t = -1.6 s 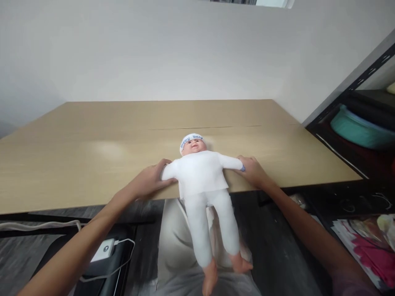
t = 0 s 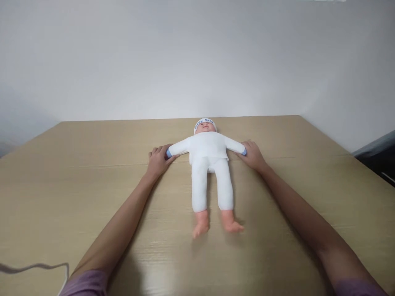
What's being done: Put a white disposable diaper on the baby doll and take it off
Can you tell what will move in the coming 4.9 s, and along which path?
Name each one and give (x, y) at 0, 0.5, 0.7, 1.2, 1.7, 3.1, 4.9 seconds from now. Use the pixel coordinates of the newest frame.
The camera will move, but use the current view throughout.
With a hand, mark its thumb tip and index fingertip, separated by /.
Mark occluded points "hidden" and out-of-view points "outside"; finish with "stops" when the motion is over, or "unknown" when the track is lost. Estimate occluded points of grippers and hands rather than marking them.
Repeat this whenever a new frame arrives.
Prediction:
white disposable diaper: outside outside outside outside outside (220, 273) hidden
left hand: (176, 153)/(171, 146) (184, 204)/(180, 190) outside outside outside (184, 234)/(190, 212) (226, 176)/(228, 159)
right hand: (235, 152)/(238, 147) (251, 191)/(256, 169) (286, 295)/(288, 293) outside outside (206, 287)/(202, 248) unknown

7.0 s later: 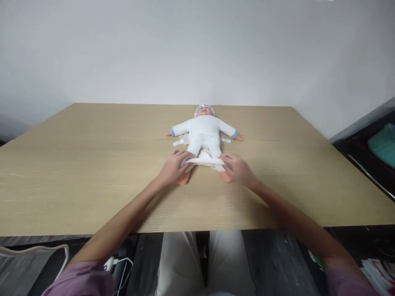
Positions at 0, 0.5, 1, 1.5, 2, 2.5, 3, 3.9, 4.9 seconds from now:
white disposable diaper: (206, 160) (203, 138) (205, 155) (206, 155) (204, 155) (205, 156) (207, 161) (205, 162) (202, 160)
right hand: (223, 163)/(217, 162) (214, 126)/(213, 129) unknown

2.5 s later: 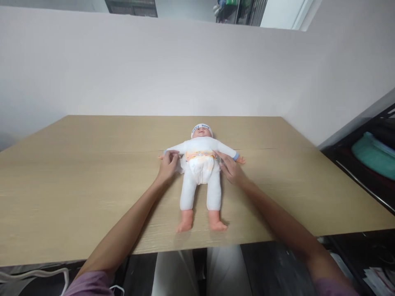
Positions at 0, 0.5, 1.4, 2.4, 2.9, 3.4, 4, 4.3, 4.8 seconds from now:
left hand: (180, 154)/(179, 153) (217, 155)/(214, 152) (217, 162)/(214, 153) (178, 168)/(172, 169) (187, 150)/(183, 159) (191, 152)/(189, 149) (194, 174)/(194, 174) (198, 186)/(194, 185) (198, 181)/(195, 182)
right hand: (221, 164)/(215, 153) (224, 165)/(229, 165) (211, 153)/(215, 158) (196, 161)/(194, 159) (187, 162)/(188, 150) (194, 153)/(190, 145) (203, 169)/(200, 165) (208, 183)/(211, 185) (204, 188)/(204, 181)

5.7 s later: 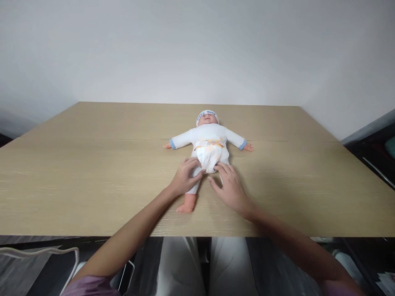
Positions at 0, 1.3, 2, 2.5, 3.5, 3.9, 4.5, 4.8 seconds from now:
left hand: (204, 170)/(201, 170) (204, 169)/(197, 163) (200, 163)/(201, 163) (200, 162)/(201, 158) (200, 161)/(201, 160) (198, 161)/(196, 163) (192, 160)/(194, 145) (197, 161)/(203, 145)
right hand: (211, 177)/(211, 170) (217, 169)/(223, 168) (216, 168)/(217, 169) (215, 165)/(219, 171) (216, 165)/(219, 166) (222, 164)/(221, 164) (218, 162)/(218, 144) (218, 164)/(217, 145)

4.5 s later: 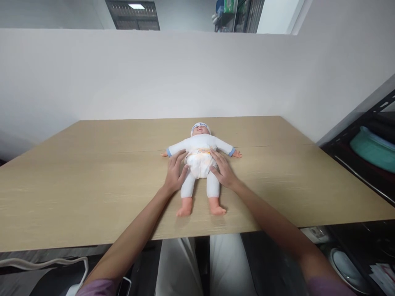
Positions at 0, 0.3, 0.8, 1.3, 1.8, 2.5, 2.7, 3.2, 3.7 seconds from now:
baby doll in white clothes: (201, 150) (201, 150) (201, 150) (202, 151) (213, 168) outside outside outside outside
white disposable diaper: (201, 163) (201, 162) (202, 162) (202, 164) (220, 185) outside outside outside outside
left hand: (187, 166)/(188, 153) (191, 167)/(196, 153) (184, 157)/(177, 145) (184, 149)/(179, 144) (186, 172)/(177, 169) outside outside outside outside
right hand: (210, 167)/(209, 151) (211, 168)/(208, 152) (227, 154)/(228, 145) (219, 148)/(223, 146) (228, 162)/(229, 159) outside/(237, 281) outside/(235, 281) outside outside/(240, 288)

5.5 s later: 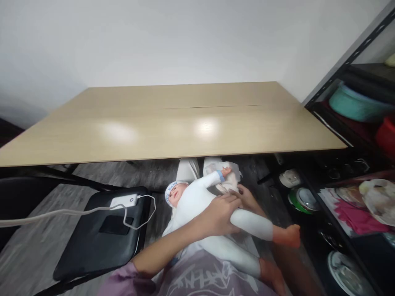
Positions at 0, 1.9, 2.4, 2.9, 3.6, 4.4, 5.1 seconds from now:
baby doll in white clothes: (204, 215) (206, 215) (203, 213) (203, 221) (217, 169) (207, 130) (204, 107)
white disposable diaper: (227, 181) (219, 169) (219, 169) (219, 169) (219, 169) (219, 169) hidden
left hand: (241, 228)/(246, 212) (240, 236)/(245, 223) (226, 233)/(230, 220) unknown
right hand: (233, 192)/(234, 194) (239, 170)/(236, 170) (207, 190)/(205, 186) (204, 187)/(202, 183) (235, 154)/(238, 149) (227, 124)/(230, 123) (218, 104)/(224, 102)

